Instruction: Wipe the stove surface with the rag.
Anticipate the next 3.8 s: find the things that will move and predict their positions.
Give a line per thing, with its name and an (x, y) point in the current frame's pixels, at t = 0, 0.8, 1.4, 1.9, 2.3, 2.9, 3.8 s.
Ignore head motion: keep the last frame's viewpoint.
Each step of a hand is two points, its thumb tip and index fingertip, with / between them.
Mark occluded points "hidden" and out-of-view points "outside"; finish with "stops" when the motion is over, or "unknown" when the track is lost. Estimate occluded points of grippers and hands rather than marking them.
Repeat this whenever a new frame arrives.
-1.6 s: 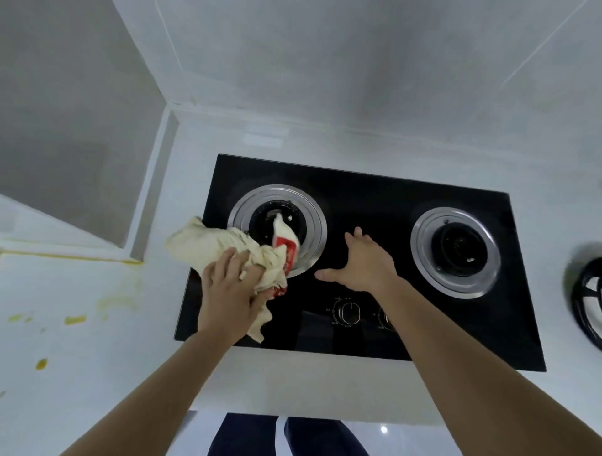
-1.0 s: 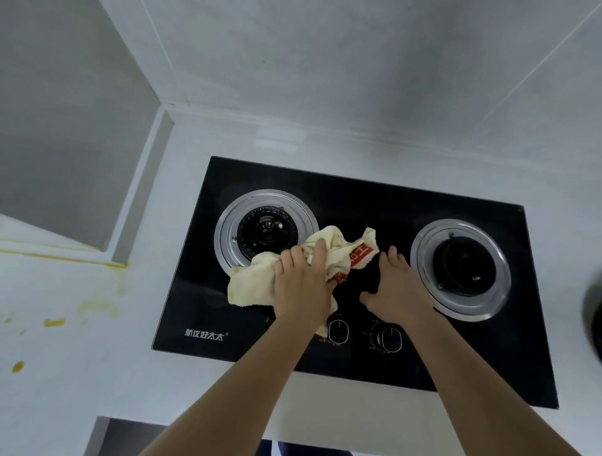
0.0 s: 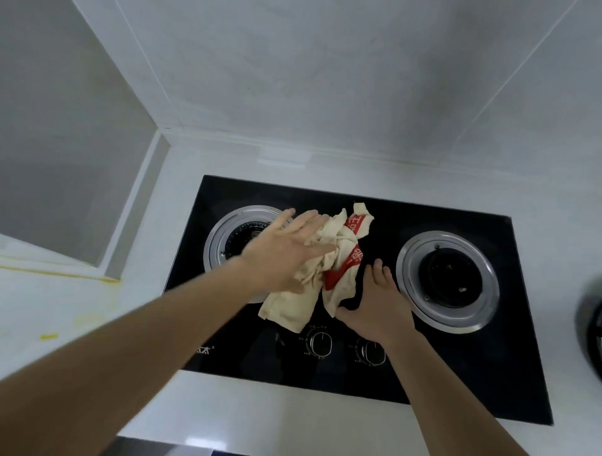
cream rag with red print: (320, 263) (303, 207) (285, 199) (213, 236) (282, 293) (319, 231) (206, 243)
left hand: (308, 285)/(336, 239) (300, 221)/(289, 197) (281, 207)/(279, 173) (211, 256)/(190, 244) (295, 312)/(282, 296) (333, 227)/(315, 218) (197, 263)/(189, 244)

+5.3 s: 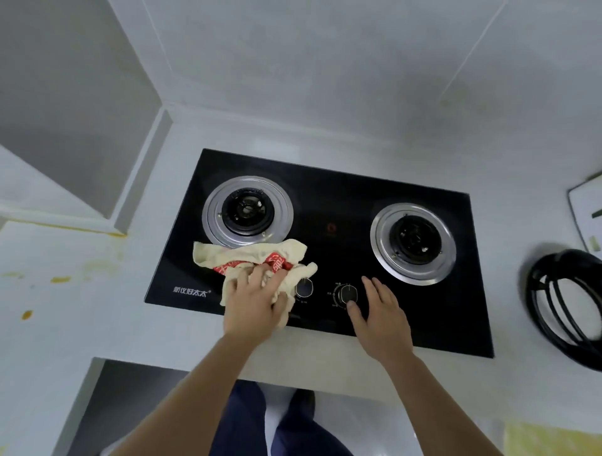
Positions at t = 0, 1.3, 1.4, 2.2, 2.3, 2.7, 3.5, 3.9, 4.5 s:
cream rag with red print: (262, 266) (305, 245) (309, 245) (333, 218) (331, 234) (355, 172) (356, 203) (387, 267) (382, 298)
left hand: (280, 296)/(279, 275) (335, 276)/(331, 259) (338, 273)/(334, 257) (350, 249)/(338, 234) (348, 275)/(340, 254) (382, 189)/(369, 176) (369, 235)/(370, 219) (399, 309)/(408, 290) (389, 358)/(393, 325)
right hand: (352, 301)/(366, 278) (390, 291)/(437, 272) (382, 295)/(446, 274) (382, 292)/(449, 276) (381, 293)/(449, 277) (382, 292)/(452, 275) (380, 295)/(446, 276) (429, 311)/(447, 288) (401, 356)/(400, 339)

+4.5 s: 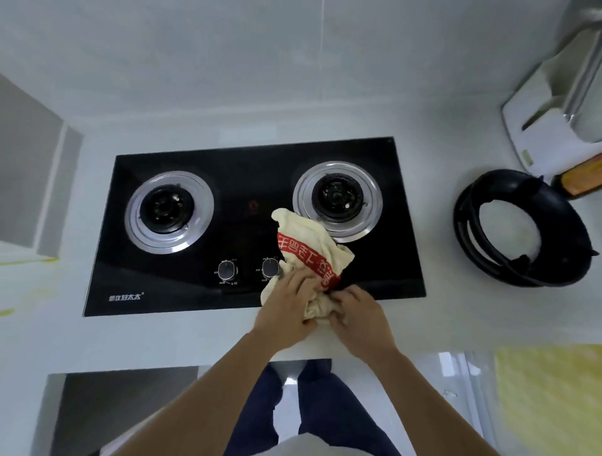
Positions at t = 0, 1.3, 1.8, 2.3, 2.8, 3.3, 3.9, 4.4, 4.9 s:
cream rag with red print: (307, 263) (31, 286) (110, 294) (111, 282) (362, 257) (373, 254) (376, 157) (312, 148) (125, 151)
left hand: (317, 319)/(318, 287) (96, 308)/(98, 284) (191, 322)/(197, 291) (208, 266)/(208, 227) (288, 251)/(287, 231) (267, 280)/(269, 260) (258, 263)/(260, 257) (178, 236)/(180, 227) (114, 278)/(110, 254)
right hand: (333, 314)/(332, 298) (117, 286)/(129, 277) (181, 288)/(188, 277) (206, 285)/(214, 217) (355, 283)/(361, 251) (357, 284)/(363, 270) (391, 180)/(399, 158) (316, 165)/(332, 141) (160, 177)/(155, 151)

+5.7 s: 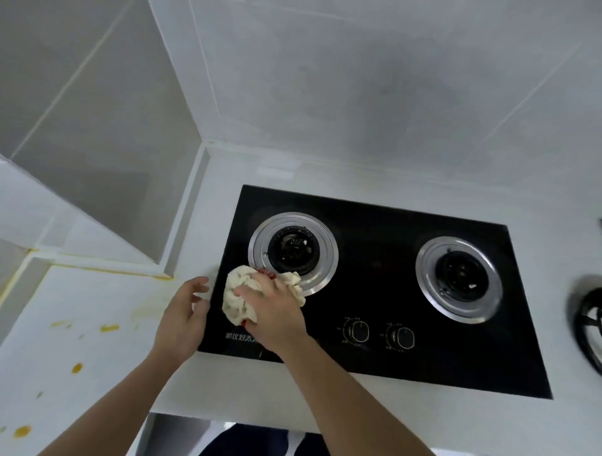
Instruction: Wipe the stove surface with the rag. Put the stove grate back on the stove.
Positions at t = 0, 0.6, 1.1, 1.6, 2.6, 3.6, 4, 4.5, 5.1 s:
cream rag with red print: (254, 291) (268, 339) (294, 367) (307, 381) stops
black round stove grate: (593, 327) (593, 327) (593, 327) (593, 327) (519, 271) (450, 269) (458, 274) (472, 275) (472, 275)
left hand: (202, 303)/(210, 282) (258, 296)/(274, 283) (334, 298)/(343, 296) (464, 292)/(472, 299) (529, 296)/(511, 281) (452, 285)/(422, 273) (458, 296)/(423, 278) (492, 290)/(499, 314) (483, 294)/(498, 310)
right hand: (246, 324)/(239, 291) (266, 380)/(257, 343) (320, 413)/(297, 383) (527, 332)/(519, 332) (563, 334)/(560, 336) (473, 315)/(466, 317) (481, 315)/(471, 324) outside/(574, 352) outside

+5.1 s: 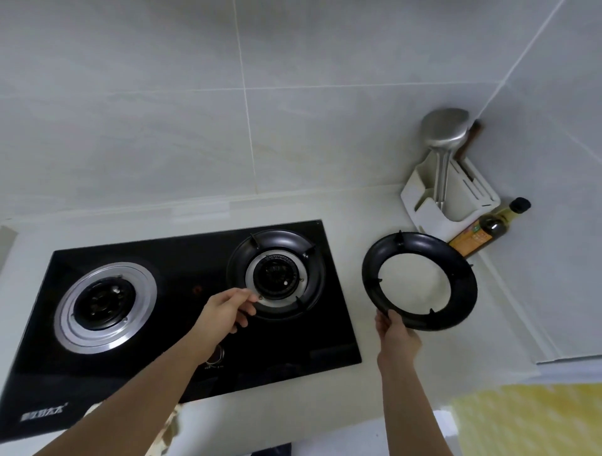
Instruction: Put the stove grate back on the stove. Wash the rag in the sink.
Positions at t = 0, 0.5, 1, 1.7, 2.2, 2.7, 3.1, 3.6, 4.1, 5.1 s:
cream rag with red print: (155, 433) (155, 433) (155, 433) (155, 433) (151, 421) (210, 353) (366, 322) (418, 312) (453, 289) (418, 285)
black round stove grate: (420, 280) (185, 274) (94, 302) (110, 301) (118, 299) stops
left hand: (246, 293)/(258, 303) (122, 313)/(126, 321) (28, 348)/(33, 346) (44, 360)/(56, 371) (92, 404)/(83, 423) (141, 320)/(157, 331) (265, 305)/(279, 312) (341, 332)/(340, 317) (322, 369)/(327, 328) (324, 363)/(339, 321)
right hand: (388, 315)/(381, 316) (180, 328)/(171, 335) (89, 345)/(81, 350) (102, 344)/(104, 364) (103, 447)/(122, 400) (161, 366)/(185, 342) (359, 322)/(380, 313) (411, 336)/(426, 315) (460, 305)/(472, 291) (409, 306)/(415, 289)

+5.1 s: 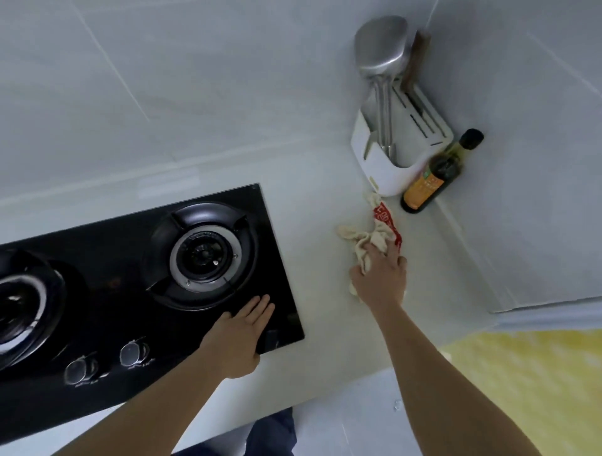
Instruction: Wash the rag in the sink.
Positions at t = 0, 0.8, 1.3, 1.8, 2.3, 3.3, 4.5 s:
cream rag with red print: (376, 243) outside hidden hidden hidden hidden hidden
left hand: (261, 346)/(275, 299) outside unknown
right hand: (357, 270)/(365, 250) outside unknown

